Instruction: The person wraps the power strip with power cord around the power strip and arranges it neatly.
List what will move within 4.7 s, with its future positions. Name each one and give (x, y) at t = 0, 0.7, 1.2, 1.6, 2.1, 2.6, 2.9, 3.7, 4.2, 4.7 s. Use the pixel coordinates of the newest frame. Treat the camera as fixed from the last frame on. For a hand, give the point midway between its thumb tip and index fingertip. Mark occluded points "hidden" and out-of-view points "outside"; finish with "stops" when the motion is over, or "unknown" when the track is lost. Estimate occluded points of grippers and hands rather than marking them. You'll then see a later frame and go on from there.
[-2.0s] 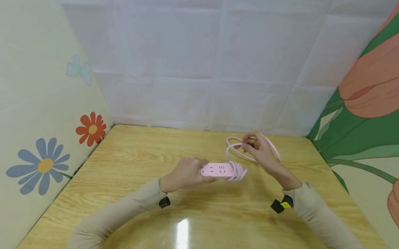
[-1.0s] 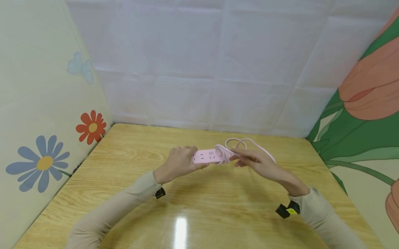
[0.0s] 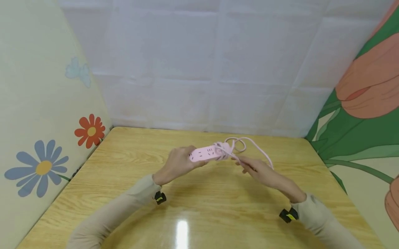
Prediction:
pink power strip with cord: (209, 153) (215, 153) (217, 156) (217, 161) (211, 151) (217, 160) (217, 160) (218, 166) (220, 175) (223, 182)
left hand: (204, 160) (209, 163) (210, 165) (209, 168) (205, 160) (211, 169) (212, 169) (211, 174) (213, 182) (214, 186)
right hand: (240, 163) (239, 171) (239, 176) (234, 177) (234, 184) (224, 186) (222, 183) unknown

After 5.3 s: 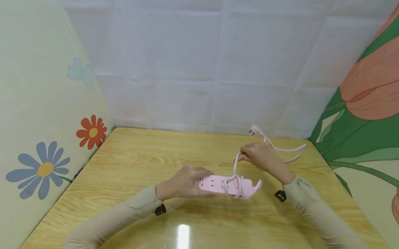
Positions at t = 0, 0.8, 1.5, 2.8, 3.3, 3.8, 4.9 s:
pink power strip with cord: (225, 185) (225, 184) (222, 183) (219, 168) (214, 159) (217, 162) (215, 160)
left hand: (215, 189) (216, 187) (214, 186) (212, 174) (207, 167) (210, 169) (210, 169)
right hand: (244, 159) (238, 150) (238, 155) (228, 165) (227, 173) (224, 185) (239, 189)

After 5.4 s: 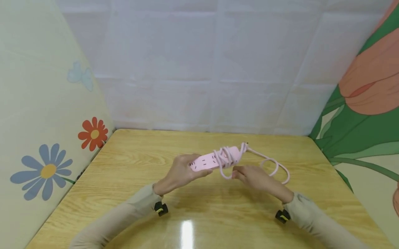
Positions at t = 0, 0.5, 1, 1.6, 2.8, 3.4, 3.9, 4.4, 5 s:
pink power strip with cord: (215, 160) (222, 169) (227, 181) (230, 192) (227, 189) (226, 189) (224, 170) (220, 161) (213, 149)
left hand: (210, 170) (215, 178) (220, 189) (222, 196) (217, 192) (218, 191) (217, 176) (212, 168) (206, 157)

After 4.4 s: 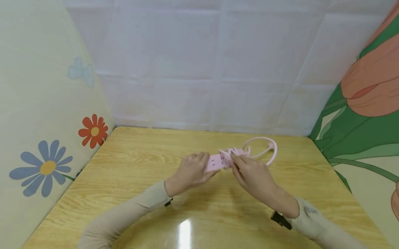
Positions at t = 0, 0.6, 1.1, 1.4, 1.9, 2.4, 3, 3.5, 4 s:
pink power strip with cord: (222, 160) (215, 149) (214, 147) (214, 147) (215, 150) (217, 153) (220, 155) (216, 150) (219, 154)
left hand: (214, 167) (208, 156) (207, 155) (206, 155) (208, 158) (209, 160) (212, 162) (208, 158) (211, 162)
right hand: (233, 162) (228, 172) (228, 173) (229, 169) (229, 181) (232, 180) (234, 175) (230, 181) (231, 199)

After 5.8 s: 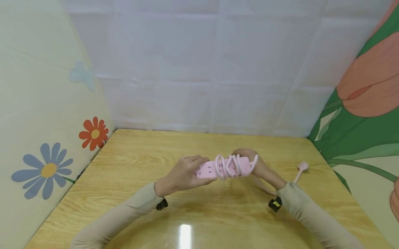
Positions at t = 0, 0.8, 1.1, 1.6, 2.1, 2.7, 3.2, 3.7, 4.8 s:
pink power strip with cord: (223, 168) (227, 188) (226, 187) (225, 190) (224, 191) (221, 181) (218, 173) (214, 162) (207, 152)
left hand: (213, 174) (217, 190) (217, 189) (216, 193) (216, 193) (213, 186) (210, 180) (207, 169) (202, 161)
right hand: (234, 161) (234, 160) (234, 160) (235, 162) (236, 162) (233, 163) (233, 165) (226, 165) (223, 183)

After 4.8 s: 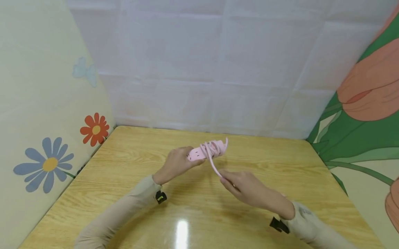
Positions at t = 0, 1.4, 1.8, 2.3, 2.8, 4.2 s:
pink power strip with cord: (206, 151) (207, 149) (211, 152) (218, 163) (223, 171) (224, 189)
left hand: (201, 160) (203, 159) (207, 162) (213, 171) (216, 179) (214, 195)
right hand: (221, 182) (221, 183) (223, 181) (227, 173) (235, 168) (239, 164)

